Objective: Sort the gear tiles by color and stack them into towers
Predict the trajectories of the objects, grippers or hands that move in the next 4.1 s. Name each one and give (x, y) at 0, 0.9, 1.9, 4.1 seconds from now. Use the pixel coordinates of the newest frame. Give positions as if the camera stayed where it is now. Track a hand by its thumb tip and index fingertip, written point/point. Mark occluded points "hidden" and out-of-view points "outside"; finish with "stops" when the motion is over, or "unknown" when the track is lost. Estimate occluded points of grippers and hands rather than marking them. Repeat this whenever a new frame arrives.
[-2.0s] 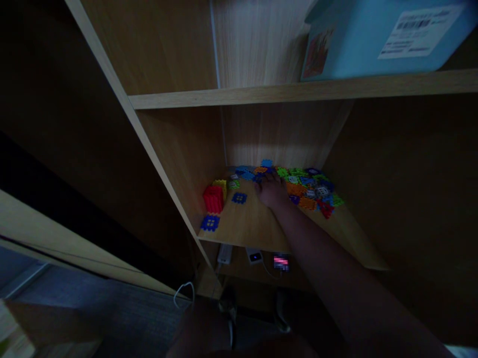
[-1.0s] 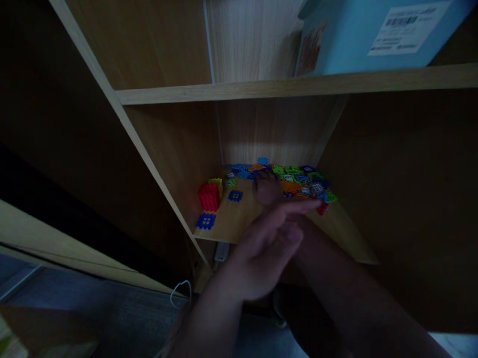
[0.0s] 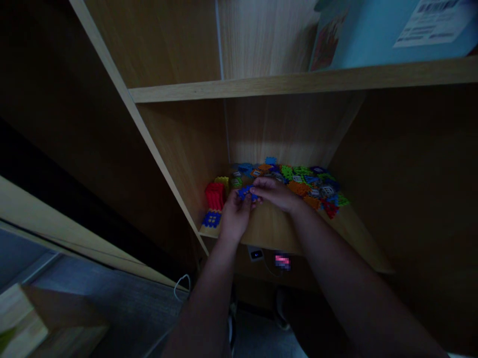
dark blue square gear tile with window holes: (246, 191) (247, 191) (231, 220) (211, 218)
left hand: (254, 194)/(251, 194) (247, 192)/(243, 192) (392, 304)/(392, 318) (426, 345)/(380, 322)
right hand: (249, 191)/(253, 193) (251, 205)/(252, 186) (235, 234)/(234, 214) (215, 233)/(221, 226)

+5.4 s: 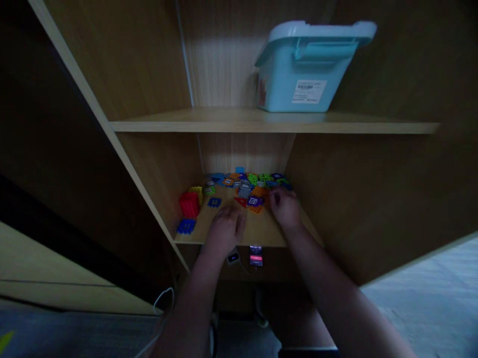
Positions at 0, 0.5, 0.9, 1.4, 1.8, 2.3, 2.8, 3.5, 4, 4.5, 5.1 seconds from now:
left hand: (242, 219)/(243, 219) (241, 222)/(238, 217) (236, 214)/(219, 204) (234, 214)/(223, 206) (232, 213)/(221, 203) (231, 208)/(219, 198) (234, 210)/(230, 214) stops
right hand: (271, 193)/(270, 195) (255, 204)/(256, 198) (258, 202)/(255, 198) (255, 205)/(250, 200) (256, 206)/(253, 204) (250, 205)/(251, 205) (233, 189)/(232, 186) (246, 171)/(248, 168) (228, 189)/(233, 184) (234, 189)/(230, 180) (230, 192)/(229, 189)

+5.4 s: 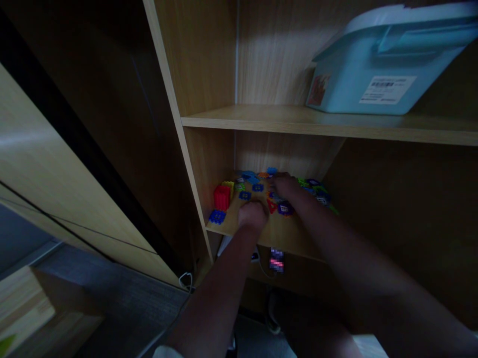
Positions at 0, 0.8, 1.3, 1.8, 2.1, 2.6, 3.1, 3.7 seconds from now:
dark blue square gear tile: (258, 187) (254, 188) (246, 193) stops
left hand: (263, 209)/(259, 212) (264, 208)/(261, 212) (267, 219)/(263, 221) (265, 222)/(262, 228) stops
right hand: (271, 188)/(271, 183) (256, 194)/(257, 186) (246, 199)/(249, 192) stops

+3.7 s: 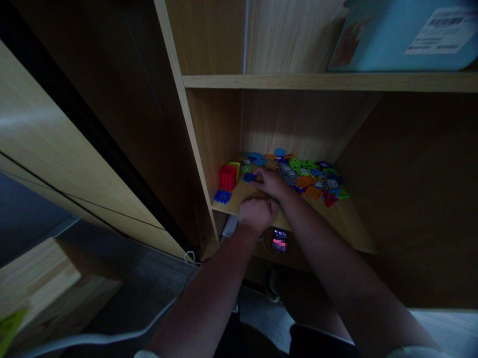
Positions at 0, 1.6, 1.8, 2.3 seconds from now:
dark blue square gear tile with teal center: (249, 178) (243, 189) stops
dark blue square gear tile: (249, 176) (243, 187) stops
right hand: (252, 183)/(253, 176) (247, 195)/(249, 186) (251, 180)/(253, 180) (256, 171)/(256, 169)

